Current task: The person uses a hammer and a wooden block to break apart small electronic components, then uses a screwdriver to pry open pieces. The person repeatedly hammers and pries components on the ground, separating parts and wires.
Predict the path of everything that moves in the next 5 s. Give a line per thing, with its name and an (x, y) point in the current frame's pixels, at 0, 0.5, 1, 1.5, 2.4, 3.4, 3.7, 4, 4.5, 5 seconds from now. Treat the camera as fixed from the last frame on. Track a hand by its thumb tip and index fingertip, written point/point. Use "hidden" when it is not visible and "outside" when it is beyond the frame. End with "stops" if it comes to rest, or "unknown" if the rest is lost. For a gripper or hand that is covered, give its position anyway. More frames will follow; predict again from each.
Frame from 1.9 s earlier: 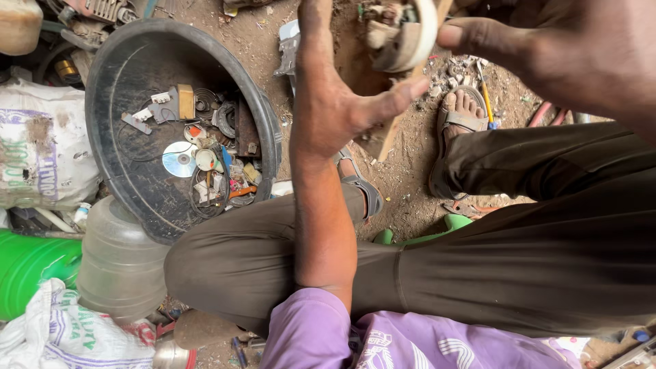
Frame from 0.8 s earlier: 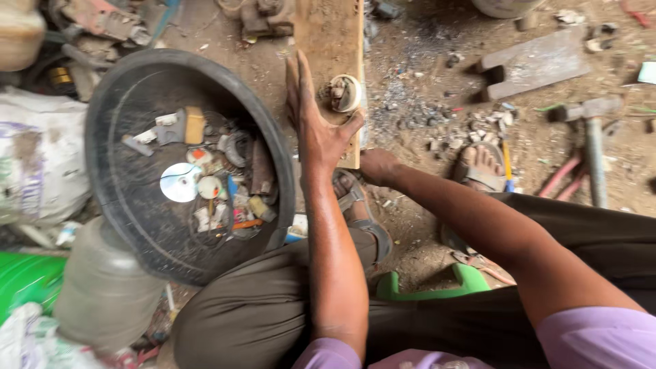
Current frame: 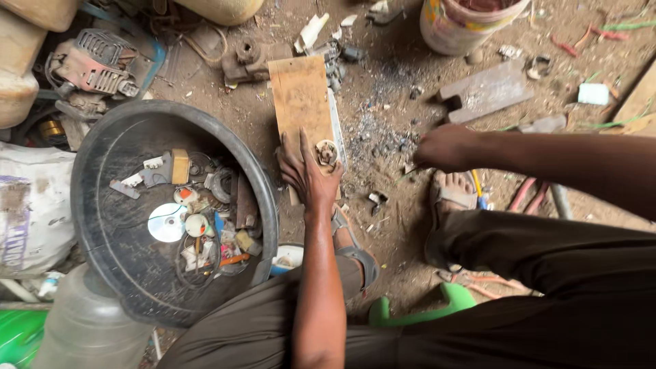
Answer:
rectangular wooden board: (305, 121) (387, 135) (380, 147) stops
round white lamp holder: (326, 154) (400, 156) (392, 163) stops
metal-handled hammer: (558, 191) (558, 191) (558, 191) (557, 143) (537, 92) (531, 86) (535, 93) (541, 98) (515, 99) (527, 86)
short green wire: (409, 167) (480, 140) (480, 125) (485, 80) (480, 82) (481, 95) (484, 87) (484, 89) (480, 102) (484, 91)
left hand: (343, 169)/(299, 132) (413, 171)/(383, 131) (457, 143)/(458, 138) (472, 103)/(475, 108) (475, 100)/(476, 102) (477, 108)/(476, 108) stops
right hand: (423, 169)/(425, 167) (510, 130)/(496, 133) (504, 120)/(497, 118) (559, 168)/(577, 162) (539, 115)/(543, 126) (545, 111)/(546, 122) (542, 117)/(545, 128) (535, 123)/(540, 129) (533, 123)/(541, 134) (538, 123)/(545, 134)

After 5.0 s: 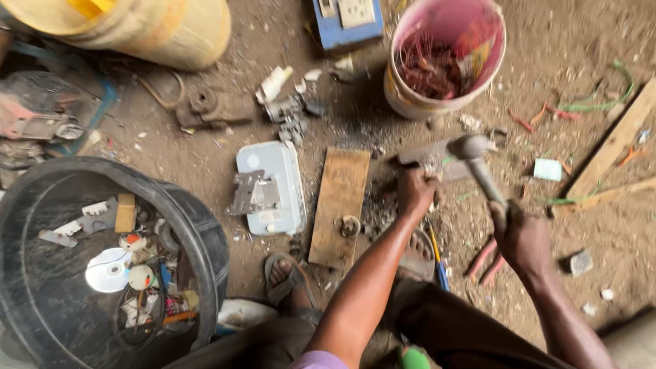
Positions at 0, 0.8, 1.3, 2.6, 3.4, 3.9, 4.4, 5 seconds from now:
metal-handled hammer: (483, 176) (505, 190) (547, 248) stops
short green wire: (446, 162) (454, 159) (455, 218) (458, 246) (483, 228) (464, 225) (443, 222) (454, 212)
left hand: (437, 176)/(437, 181) (437, 180)/(437, 182) (447, 226)/(445, 230) (449, 253)/(447, 255) (486, 246)/(483, 253) (434, 228)/(436, 239) (424, 220)/(432, 227) (432, 220)/(431, 212)
right hand: (492, 208)/(498, 217) (505, 225)/(509, 231) (471, 224)/(472, 205) (485, 238)/(475, 220) (492, 218)/(481, 215) outside (458, 229)/(454, 222) (485, 210)/(476, 202)

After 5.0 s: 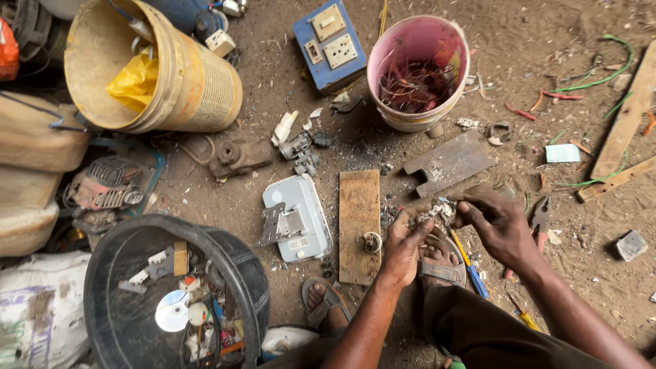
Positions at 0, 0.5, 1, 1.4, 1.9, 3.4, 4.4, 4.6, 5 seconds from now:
rectangular wooden board: (360, 227) (352, 228) (352, 222) (363, 226) (385, 210) (403, 185) (414, 197) (409, 194) (408, 201)
round white lamp holder: (371, 243) (363, 245) (372, 239) (363, 257) (398, 247) (430, 167) (437, 170) (435, 165) (443, 174)
metal-handled hammer: (521, 225) (521, 225) (521, 225) (521, 225) (521, 225) (493, 224) (469, 200) (477, 191) (484, 206)
left hand: (426, 223)/(427, 217) (341, 234)/(328, 229) (335, 224)/(333, 225) (365, 210)/(382, 207) (364, 212)/(370, 216) (408, 194)/(404, 187) (421, 205)/(411, 194) (419, 207)/(413, 201) (414, 208)/(406, 196)

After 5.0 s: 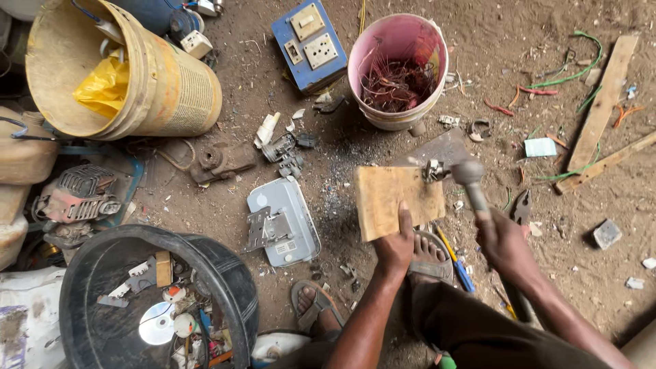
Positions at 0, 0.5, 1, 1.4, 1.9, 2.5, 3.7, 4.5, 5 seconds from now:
rectangular wooden board: (400, 200) (398, 199) (389, 197) (384, 220) (384, 229) (401, 222) (573, 96) stops
round white lamp holder: (435, 170) (439, 163) (431, 162) (439, 209) (438, 228) (459, 240) (442, 236) (427, 236) (433, 241)
metal-handled hammer: (478, 201) (469, 206) (511, 215) (515, 222) stops
left hand: (407, 207)/(398, 195) (403, 208)/(396, 199) (378, 205)/(369, 193) (366, 222)/(357, 203) (371, 228)/(366, 213) (380, 209)/(373, 192) (415, 230)/(424, 217) (404, 232)/(404, 231) (388, 235)/(392, 221)
right hand: (481, 216)/(479, 223) (476, 223)/(473, 234) (504, 226)/(516, 211) (438, 222)/(432, 195) (434, 239)/(432, 218) (453, 252)/(446, 240) (451, 245)/(437, 219) (439, 248)/(436, 227) (449, 247)/(445, 233)

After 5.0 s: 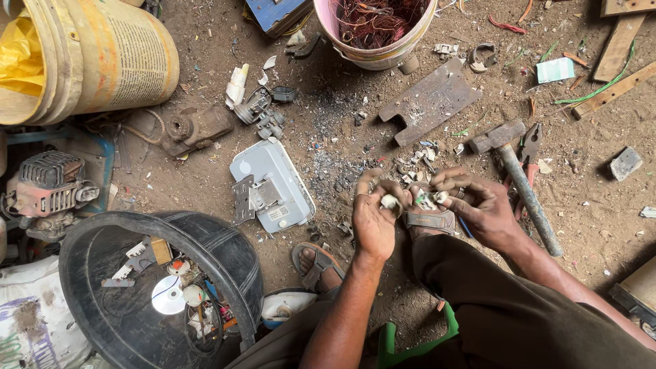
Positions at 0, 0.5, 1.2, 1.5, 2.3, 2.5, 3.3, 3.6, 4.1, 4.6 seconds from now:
round white lamp holder: (428, 198) (424, 199) (424, 191) (414, 164) (411, 130) (410, 137) (411, 138) (409, 134) (410, 132) (397, 139)
metal-handled hammer: (518, 177) (518, 177) (518, 177) (504, 155) (460, 148) (443, 148) (444, 146) (448, 145) (440, 146) (473, 152)
left hand: (378, 194)/(383, 178) (425, 209)/(421, 188) (424, 205)/(419, 183) (417, 173)/(411, 161) (413, 141)/(405, 131) (410, 140)/(404, 128) (411, 141)/(403, 132) (410, 143)/(401, 133) (407, 142)/(402, 131) (403, 140)/(397, 127)
right hand: (445, 203)/(441, 188) (443, 206)/(438, 182) (448, 197)/(438, 188) (478, 167)/(486, 150) (467, 164)/(467, 155) (450, 156)/(452, 145) (454, 153)/(451, 145) (455, 154)/(452, 145) (450, 156)/(450, 150) (478, 166)/(479, 149)

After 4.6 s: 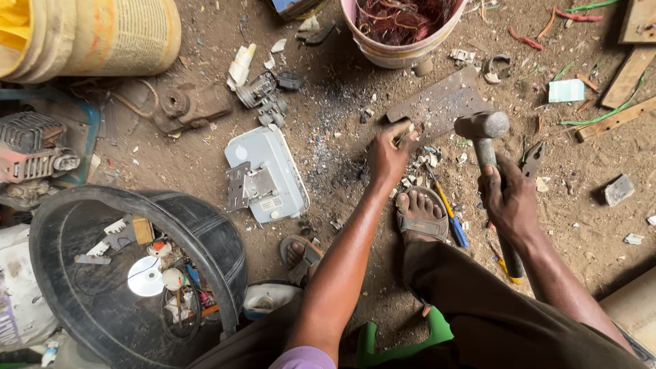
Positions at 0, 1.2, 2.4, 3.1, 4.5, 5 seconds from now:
round white lamp holder: (408, 133) (414, 132) (411, 143) (420, 135) (417, 194) (444, 201)
metal-handled hammer: (486, 156) (459, 147) (442, 143) (471, 129) (535, 155) (535, 155)
left hand: (414, 135)/(409, 121) (420, 142)/(407, 121) (415, 150)/(393, 132) (421, 147)/(405, 132) (410, 194)/(411, 173) (411, 200)/(418, 178)
right hand: (489, 171)/(491, 153) (462, 155)/(460, 139) (453, 152)/(454, 134) (478, 147)/(472, 137) (434, 205)/(422, 185) (436, 210)/(433, 192)

